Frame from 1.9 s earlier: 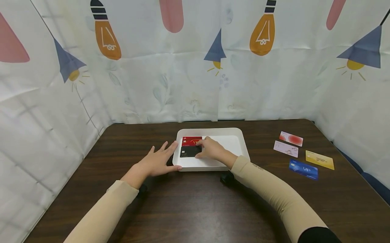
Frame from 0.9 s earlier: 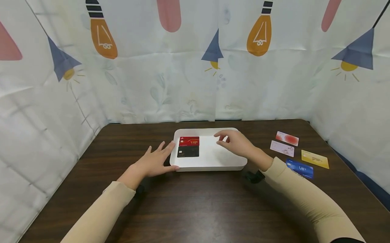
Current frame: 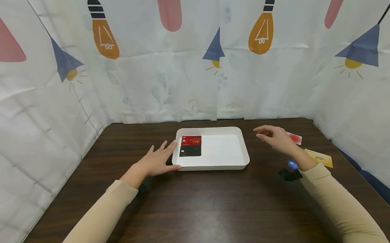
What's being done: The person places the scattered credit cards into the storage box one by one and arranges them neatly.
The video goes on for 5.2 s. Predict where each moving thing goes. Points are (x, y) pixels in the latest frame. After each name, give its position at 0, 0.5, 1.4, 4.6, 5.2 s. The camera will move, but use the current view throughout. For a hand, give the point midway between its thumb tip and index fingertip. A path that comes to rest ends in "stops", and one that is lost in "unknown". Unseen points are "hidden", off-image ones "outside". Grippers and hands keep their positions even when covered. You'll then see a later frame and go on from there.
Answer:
right hand: (252, 134) (271, 139) (291, 149) (293, 151) (289, 150)

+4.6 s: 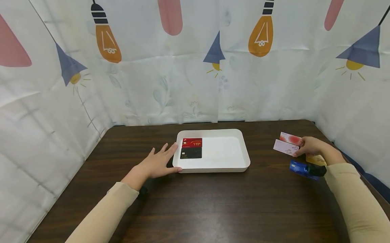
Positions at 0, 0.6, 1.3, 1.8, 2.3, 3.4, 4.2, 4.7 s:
lavender floral card: (286, 148) (283, 149) (282, 150) (281, 149) (282, 149) (283, 141) (270, 133) (256, 135)
right hand: (294, 153) (290, 152) (286, 152) (289, 153) (289, 153) (290, 143) (278, 134) (265, 135)

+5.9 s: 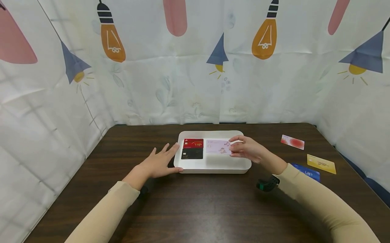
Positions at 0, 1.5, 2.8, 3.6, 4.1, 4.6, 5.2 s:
lavender floral card: (219, 147) (195, 156) (192, 164) stops
right hand: (225, 146) (197, 154) (193, 165) (194, 165) (206, 152) (227, 144) (255, 136)

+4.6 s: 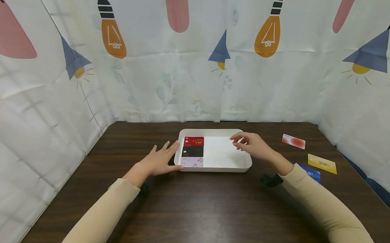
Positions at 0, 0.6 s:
right hand: (228, 143) (256, 135)

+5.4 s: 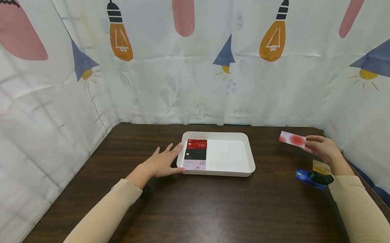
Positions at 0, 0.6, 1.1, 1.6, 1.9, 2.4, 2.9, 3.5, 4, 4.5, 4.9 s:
pink card with red circle: (292, 140) (280, 136) (267, 138) (253, 140) (245, 140) (235, 140) (224, 140) (217, 140) stops
right hand: (301, 141) (288, 136) (273, 138) (258, 139) (252, 139) (240, 139) (228, 139) (220, 138) stops

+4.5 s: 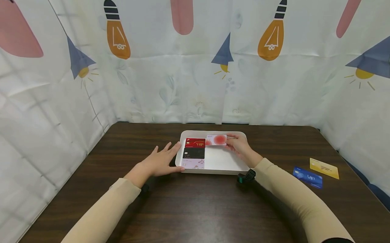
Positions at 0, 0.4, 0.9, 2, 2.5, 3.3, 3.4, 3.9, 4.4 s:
right hand: (220, 137) (219, 139) (218, 142) (218, 144) (218, 146) (218, 147) (218, 146) (218, 145) (220, 140)

